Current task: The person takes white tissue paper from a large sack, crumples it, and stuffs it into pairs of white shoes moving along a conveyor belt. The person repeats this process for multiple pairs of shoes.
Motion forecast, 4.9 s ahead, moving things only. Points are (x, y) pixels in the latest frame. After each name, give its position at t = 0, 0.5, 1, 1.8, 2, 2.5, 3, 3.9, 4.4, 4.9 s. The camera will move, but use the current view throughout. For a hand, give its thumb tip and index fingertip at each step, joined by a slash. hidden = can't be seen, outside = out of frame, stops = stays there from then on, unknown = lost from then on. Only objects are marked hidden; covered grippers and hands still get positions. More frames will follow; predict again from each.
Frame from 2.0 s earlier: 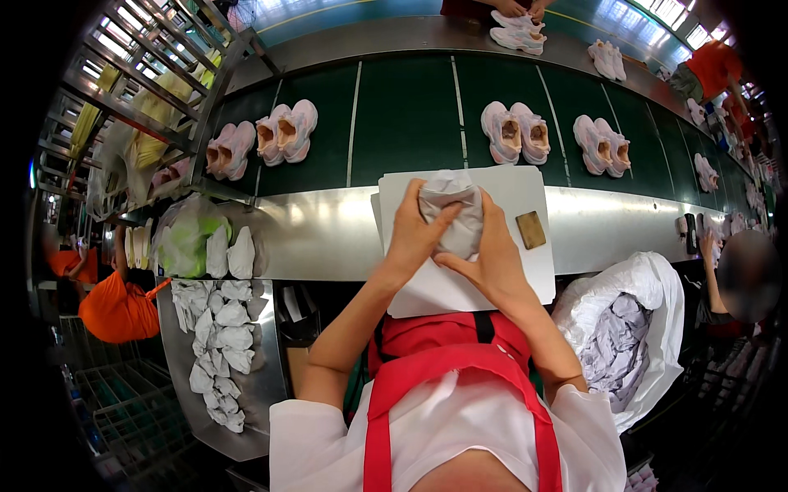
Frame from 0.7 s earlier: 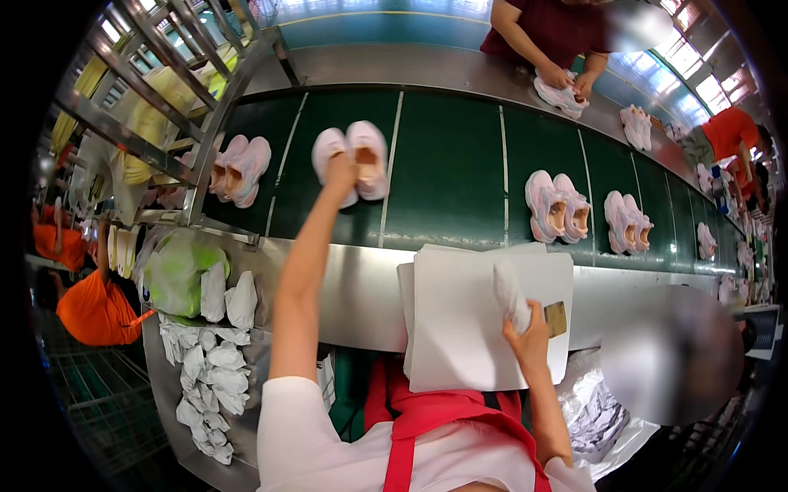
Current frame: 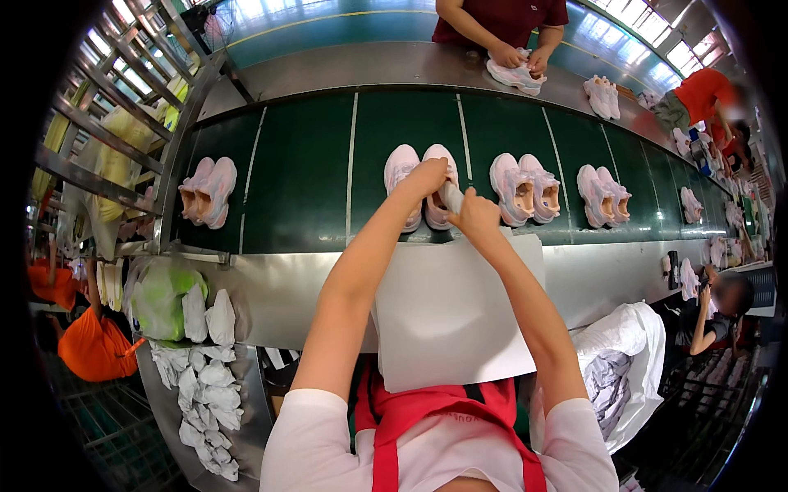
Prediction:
white sneaker (right of pair): (440, 184) (442, 187) (447, 188) (494, 199) stops
small brown block: hidden hidden hidden (518, 295) (530, 277) (510, 295) stops
white tissue paper sheet: (453, 314) (453, 314) (453, 314) (444, 308) (437, 308) (402, 302) (382, 307) (390, 305) (385, 298) (381, 295)
left hand: (449, 177)/(447, 171) (442, 190)/(446, 176) (451, 175)/(454, 161) (503, 290)/(516, 286) (496, 306)/(496, 306) (476, 305)/(473, 306) (457, 301)/(450, 301) (462, 307)/(453, 307) (456, 303)/(450, 302) (449, 302)/(442, 300)
right hand: (454, 214)/(472, 200) (448, 203)/(463, 183) (481, 213)/(489, 196) (507, 297)/(513, 294) (515, 280)/(521, 279) (610, 381)/(613, 377) (609, 390)/(627, 395) (586, 384)/(603, 380) (604, 418)/(608, 424) (563, 434)/(568, 444)

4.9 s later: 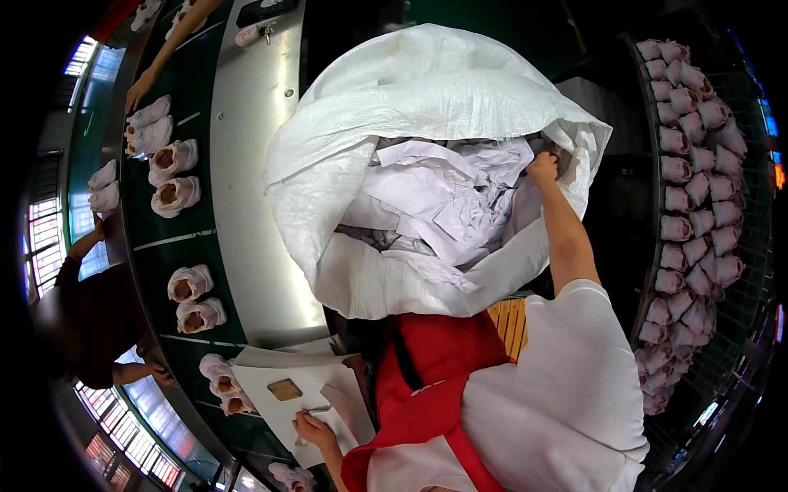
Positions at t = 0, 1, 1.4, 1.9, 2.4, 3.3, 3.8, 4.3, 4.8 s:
white tissue paper sheet: (323, 424) (331, 427) (318, 441) (323, 442) (337, 450) (437, 474) outside outside (311, 464)
crumpled lilac-white tissue paper: hidden hidden (485, 189) (500, 152) (524, 186) (334, 364) (292, 484) (310, 485) (327, 485)
left hand: (308, 416)/(309, 414) (314, 412)/(314, 409) (285, 447)/(278, 443) (298, 449)/(289, 443) (311, 458)/(310, 454) (405, 488)/outside (315, 479)/(307, 483) outside (346, 464)/(307, 454)
right hand: (527, 163)/(544, 153) (440, 191)/(454, 145) (487, 228)/(531, 195) (479, 185)/(507, 175) (538, 195)/(541, 183) (372, 374)/(365, 360) (307, 478)/(289, 470) outside/(296, 481) (305, 487)/(296, 476)

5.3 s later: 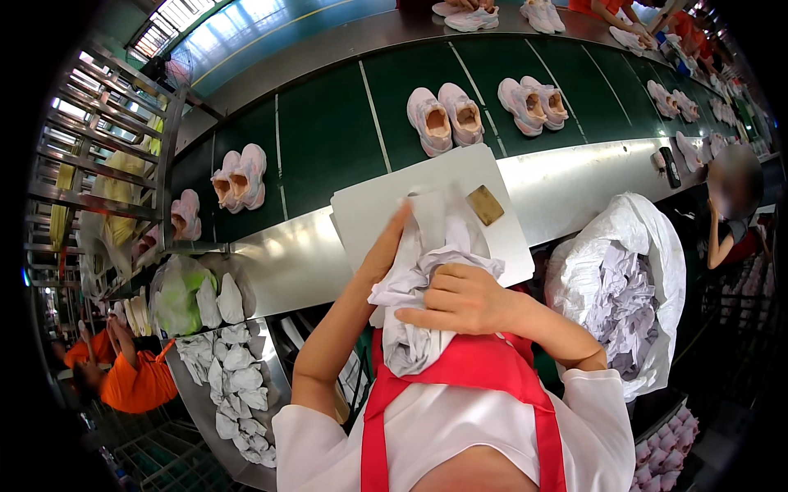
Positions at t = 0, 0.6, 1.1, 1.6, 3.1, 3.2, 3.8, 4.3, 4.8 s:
white sneaker (left of pair): (430, 122) (430, 122) (430, 122) (426, 118) (447, 117) (462, 109) stops
small brown block: (485, 205) (485, 205) (485, 205) (485, 205) (485, 205) (481, 208) (488, 197) (514, 194) (514, 194)
white tissue paper sheet: (431, 277) (428, 223) (411, 196) (458, 134) (455, 120) hidden hidden hidden hidden
white tissue paper sheet: (376, 221) (376, 221) (376, 221) (376, 221) (376, 221) (460, 193) (496, 240) (478, 247) (527, 248)
crumpled lilac-white tissue paper: hidden hidden hidden hidden hidden hidden (630, 263) (630, 259) (644, 278)
left hand: (402, 199)/(445, 210) (436, 214)/(421, 190) (407, 157)/(417, 172) (433, 111)/(425, 100) (454, 123)/(451, 112) (462, 167)/(460, 158) (459, 204)/(465, 202) (451, 215)/(447, 218) (499, 236)/(507, 236)
right hand: (435, 308)/(412, 307) (434, 235)/(452, 191) (409, 235)/(413, 202) (467, 153)/(480, 143) (474, 149)/(483, 134) (477, 191)/(489, 176) (480, 200)/(486, 196) (623, 250)/(631, 249) (648, 297)/(646, 294)

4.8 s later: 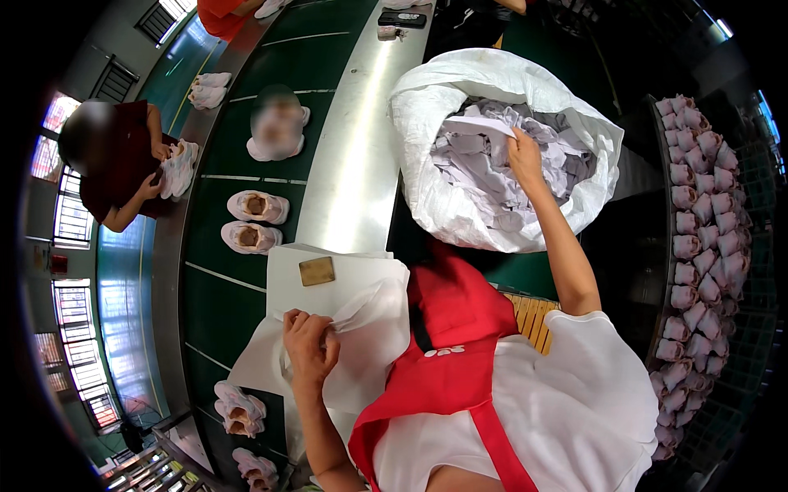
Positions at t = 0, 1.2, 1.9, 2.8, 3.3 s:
white tissue paper sheet: (330, 338) (351, 347) (328, 358) (327, 311) (346, 342)
crumpled lilac-white tissue paper: (483, 130) (342, 289) (258, 389) (278, 366) (290, 353)
left hand: (328, 331)/(330, 324) (308, 344)/(302, 338) (266, 389)/(259, 390) (329, 400)/(308, 391) (283, 403)/(305, 363)
right hand: (506, 136)/(503, 134) (528, 126)/(533, 121) (269, 276)/(261, 275) (278, 356)/(262, 330) (321, 407)/(304, 421)

